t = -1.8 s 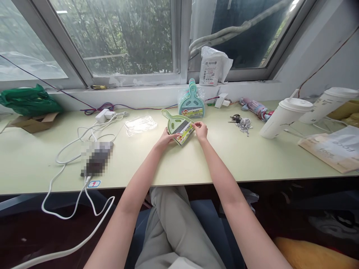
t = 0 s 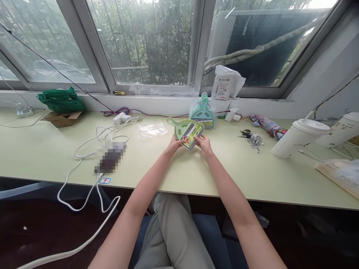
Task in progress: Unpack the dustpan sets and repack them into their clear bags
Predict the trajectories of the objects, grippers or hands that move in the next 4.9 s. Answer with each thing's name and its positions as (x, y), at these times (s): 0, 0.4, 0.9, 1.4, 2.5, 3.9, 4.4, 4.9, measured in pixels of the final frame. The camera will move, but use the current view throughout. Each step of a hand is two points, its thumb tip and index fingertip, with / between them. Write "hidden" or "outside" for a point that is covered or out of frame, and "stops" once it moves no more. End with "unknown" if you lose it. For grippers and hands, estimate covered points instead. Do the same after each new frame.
green dustpan and brush set: (185, 131) (188, 132) (189, 134) (189, 137) (183, 134) (197, 124) (189, 127) (181, 130)
colorful label card: (192, 135) (195, 136) (197, 137) (196, 139) (188, 138) (200, 130) (193, 133) (183, 136)
clear plastic bag: (153, 130) (153, 130) (161, 132) (164, 140) (171, 127) (197, 127) (190, 130) (181, 133)
left hand: (188, 141)/(184, 132) (173, 133)/(170, 128) (168, 140)/(167, 138) (172, 144)/(170, 141) (178, 132)/(175, 127) (192, 138)/(197, 136) (187, 138)/(187, 133) (177, 139)/(179, 135)
right hand: (194, 137)/(197, 135) (195, 138)/(198, 136) (196, 138)/(199, 136) (196, 140)/(198, 137) (187, 140)/(190, 138) (199, 131)/(202, 130) (193, 134)/(195, 134) (198, 136)/(194, 133)

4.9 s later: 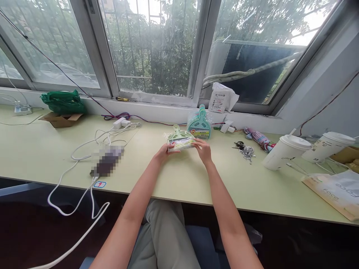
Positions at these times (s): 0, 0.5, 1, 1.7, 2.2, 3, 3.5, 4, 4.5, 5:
green dustpan and brush set: (179, 138) (183, 141) (170, 134) (165, 117) stops
colorful label card: (181, 144) (184, 149) (170, 140) (164, 122) stops
clear plastic bag: (179, 140) (183, 144) (170, 136) (165, 119) stops
light blue dustpan: (200, 126) (200, 126) (200, 126) (200, 126) (200, 126) (199, 127) (183, 135) (175, 137) (180, 141) (181, 144)
small blue hand brush: (200, 127) (200, 127) (200, 127) (200, 127) (200, 127) (199, 128) (183, 136) (176, 139) (180, 142) (182, 145)
colorful label card: (200, 133) (200, 133) (200, 133) (200, 133) (200, 133) (198, 133) (184, 142) (178, 144) (185, 144) (188, 145)
clear plastic bag: (200, 124) (200, 124) (200, 124) (200, 124) (200, 124) (199, 125) (183, 135) (176, 139) (179, 141) (173, 141)
left hand: (175, 146)/(177, 143) (178, 150)/(180, 146) (162, 143)/(160, 137) (157, 122)/(155, 118) (159, 124)/(155, 116) (162, 142)/(164, 140) (173, 140)/(171, 137) (173, 141)/(169, 136) (168, 136)/(170, 142) (162, 134)/(163, 137)
right hand: (194, 145)/(192, 141) (193, 146)/(197, 142) (178, 140)/(181, 136) (171, 120)/(173, 118) (169, 121)/(169, 116) (206, 135)/(209, 135) (195, 139)/(196, 138) (181, 146)/(181, 151) (185, 145)/(189, 143) (189, 146)/(190, 142)

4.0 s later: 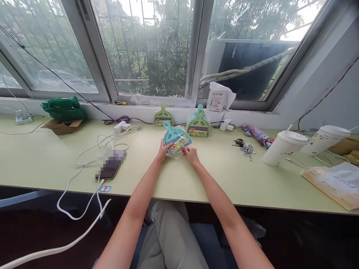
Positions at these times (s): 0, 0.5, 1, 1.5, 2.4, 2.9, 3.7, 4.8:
light blue dustpan: (176, 138) (180, 142) (181, 145) (181, 152) (179, 144) (180, 147) (172, 150) (194, 156)
small blue hand brush: (176, 140) (181, 143) (182, 145) (182, 152) (179, 145) (181, 149) (200, 155) (195, 154)
colorful label card: (179, 145) (186, 145) (188, 145) (189, 151) (187, 146) (228, 150) stops
clear plastic bag: (176, 140) (179, 142) (174, 142) (162, 151) (132, 150) stops
left hand: (174, 142)/(169, 137) (168, 138)/(171, 143) (162, 136)/(164, 139) (159, 140)/(158, 141) (173, 141)/(172, 141) (174, 141)/(176, 143) (164, 144)/(164, 145) (184, 153)/(183, 158)
right hand: (182, 147)/(182, 152) (185, 145)/(190, 143) (190, 147)/(191, 143) (190, 152)/(190, 147) (187, 147)/(188, 147) (195, 142)/(194, 145) (200, 146)/(201, 149) (188, 150)/(188, 152)

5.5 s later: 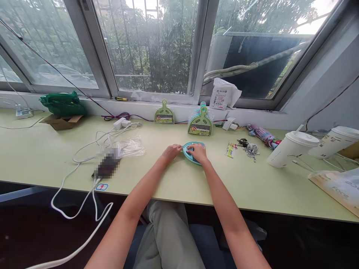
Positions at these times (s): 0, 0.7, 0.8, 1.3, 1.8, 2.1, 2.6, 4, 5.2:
light blue dustpan: (193, 152) (190, 146) (186, 143) (170, 137) (171, 137) (175, 140) (177, 139) (189, 138) (186, 145)
small blue hand brush: (194, 151) (190, 149) (187, 146) (172, 138) (173, 138) (177, 142) (179, 140) (189, 139) (187, 145)
colorful label card: (231, 150) (231, 150) (231, 150) (197, 147) (191, 148) (200, 136) (183, 143) (192, 143) (191, 146)
clear plastic bag: (131, 147) (131, 147) (131, 147) (131, 147) (131, 147) (131, 147) (131, 147) hidden (154, 145)
left hand: (177, 150)/(182, 150) (187, 147)/(188, 142) (182, 145)/(182, 141) (168, 138)/(167, 135) (169, 139)/(167, 136) (174, 140)/(172, 137) (177, 144)/(175, 139) unknown
right hand: (188, 150)/(187, 149) (202, 141)/(201, 138) (215, 145)/(215, 139) (202, 149)/(197, 146) (191, 150)/(189, 147) (200, 138)/(201, 134) (177, 149)/(178, 141) (194, 144)/(198, 141) (194, 146)/(195, 143)

